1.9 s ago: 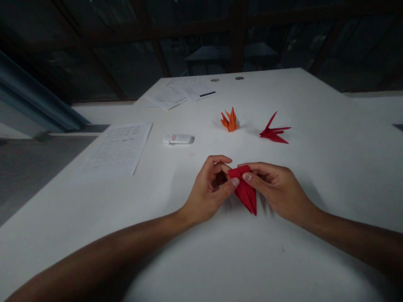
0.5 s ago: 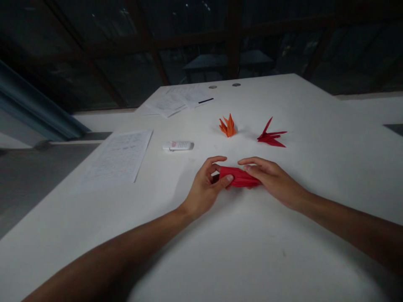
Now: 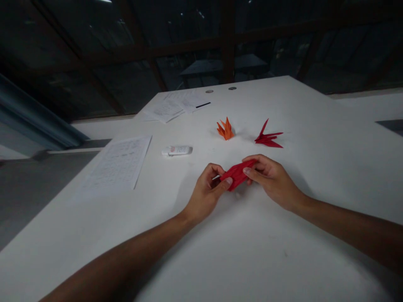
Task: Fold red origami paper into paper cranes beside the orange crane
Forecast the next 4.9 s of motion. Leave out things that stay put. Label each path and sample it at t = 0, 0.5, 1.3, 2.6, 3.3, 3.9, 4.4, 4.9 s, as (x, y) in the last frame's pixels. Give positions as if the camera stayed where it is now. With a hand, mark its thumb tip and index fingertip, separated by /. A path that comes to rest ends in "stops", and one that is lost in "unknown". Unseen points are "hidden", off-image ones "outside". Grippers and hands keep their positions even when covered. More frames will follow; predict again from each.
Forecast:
red paper crane: (236, 175) (234, 170) (239, 184) (237, 172) (236, 175) (234, 184) (233, 190) (230, 186)
left hand: (234, 178)/(224, 177) (233, 183)/(226, 185) (233, 188)/(231, 183) (235, 182)/(226, 172) (232, 184)/(231, 170) (231, 180)/(229, 180) (232, 178)/(230, 185) (229, 176)/(228, 181)
right hand: (243, 170)/(242, 162) (235, 181)/(236, 181) (242, 181)/(241, 179) (240, 181)/(242, 177) (244, 177)/(243, 175) (245, 177)/(241, 173) (243, 181)/(241, 180) (242, 181)/(236, 179)

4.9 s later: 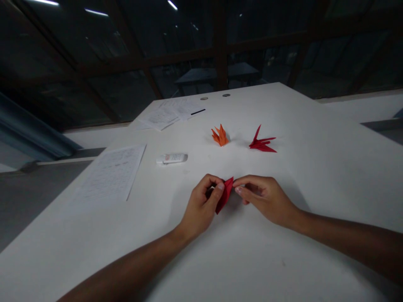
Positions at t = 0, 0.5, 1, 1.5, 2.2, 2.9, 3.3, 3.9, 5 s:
red paper crane: (225, 195) (224, 194) (222, 195) (227, 196) (228, 195) (223, 197) (231, 201) (234, 191) (229, 198)
left hand: (224, 184)/(223, 190) (223, 184)/(222, 189) (218, 185)/(217, 189) (222, 193)/(225, 194) (223, 192)/(225, 193) (221, 184)/(221, 189) (228, 192)/(228, 189) (233, 195)/(226, 195) (225, 194)/(223, 195)
right hand: (237, 189)/(231, 188) (236, 191)/(230, 187) (236, 197)/(233, 192) (236, 202)/(235, 197) (236, 197)/(238, 195) (238, 191)/(237, 187) (238, 186)/(238, 191) (241, 183)/(241, 188) (234, 198)/(235, 200)

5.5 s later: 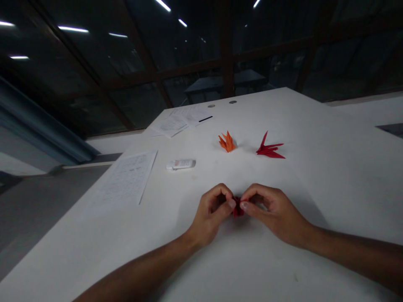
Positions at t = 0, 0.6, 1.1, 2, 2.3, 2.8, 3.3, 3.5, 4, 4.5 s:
red paper crane: (237, 207) (233, 177) (232, 172) (233, 169) (234, 170) (236, 177) stops
left hand: (237, 200)/(230, 205) (208, 174)/(207, 178) (207, 172)/(206, 177) (208, 172)/(206, 176) (209, 172)/(207, 177) (213, 173)/(211, 176) (218, 173)/(215, 169) (221, 171)/(217, 167) (221, 170)/(216, 167) (222, 177)/(217, 169)
right hand: (241, 204)/(242, 207) (254, 172)/(258, 175) (258, 168)/(262, 173) (260, 167)/(265, 171) (259, 167)/(265, 171) (255, 170)/(259, 175) (255, 169)/(259, 175) (256, 167)/(260, 170) (257, 168)/(259, 166) (256, 165)/(258, 164)

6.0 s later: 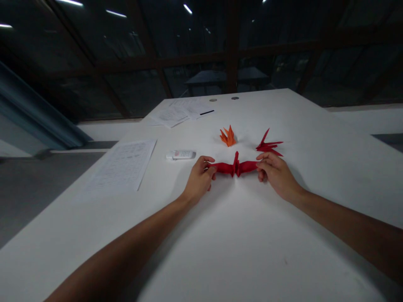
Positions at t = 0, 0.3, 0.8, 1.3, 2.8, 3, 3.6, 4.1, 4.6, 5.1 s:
red paper crane: (236, 168) (235, 170) (235, 170) (235, 170) (235, 171) (230, 167) (227, 161) (235, 166) (239, 164) (238, 169)
left hand: (217, 168)/(215, 162) (217, 165)/(215, 164) (216, 163)/(215, 165) (214, 160)/(214, 165) (220, 169)/(218, 167) (215, 165)/(212, 163) (218, 168)/(214, 166) (226, 178)/(224, 177) (222, 174)/(220, 172) (215, 165)/(212, 162)
right hand: (256, 164)/(258, 160) (254, 162)/(256, 162) (257, 160)/(257, 162) (258, 159)/(258, 161) (256, 162)/(256, 161) (259, 159)/(257, 160) (253, 165)/(250, 163) (247, 172)/(239, 161) (250, 168)/(246, 157) (249, 172)/(243, 162)

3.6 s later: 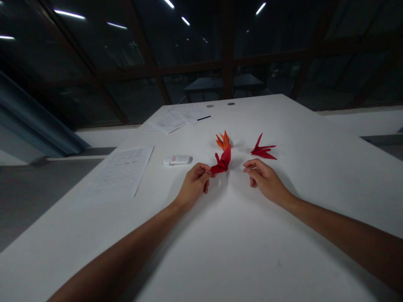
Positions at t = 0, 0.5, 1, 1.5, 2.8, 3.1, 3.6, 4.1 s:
red paper crane: (222, 165) (229, 170) (233, 168) (233, 173) (229, 182) (229, 181) (229, 183) (226, 180)
left hand: (213, 172)/(210, 171) (222, 182)/(219, 182) (218, 178)/(215, 176) (211, 170)/(208, 167) (225, 184)/(224, 184) (225, 184)/(223, 185) (226, 184)/(225, 187) (225, 181)/(223, 182)
right hand: (247, 169)/(244, 167) (242, 176)/(234, 166) (245, 172)/(241, 161) (244, 176)/(238, 167) (239, 184)/(235, 186) stops

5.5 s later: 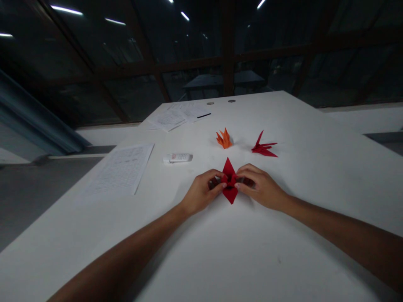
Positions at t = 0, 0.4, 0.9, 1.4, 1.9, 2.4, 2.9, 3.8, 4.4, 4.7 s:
red paper crane: (230, 181) (230, 179) (214, 167) (211, 145) stops
red paper crane: (263, 148) (263, 148) (263, 148) (263, 148) (263, 148) (263, 148) (255, 156) (241, 166) (241, 177) (239, 180)
left hand: (227, 184)/(227, 182) (225, 180)/(223, 180) (213, 168)/(209, 171) (210, 148)/(210, 147) (209, 157)/(206, 151) (214, 166)/(215, 159) (224, 170)/(223, 164) (230, 169)/(227, 168) (234, 176)/(239, 172) (240, 183)/(238, 174)
right hand: (237, 186)/(233, 181) (238, 183)/(236, 182) (239, 184)/(235, 182) (240, 187)/(233, 183) (240, 188)/(233, 184) (270, 153)/(267, 141) (265, 156)/(261, 155) (256, 164)/(251, 171) (248, 181)/(245, 180) (248, 182)/(243, 182)

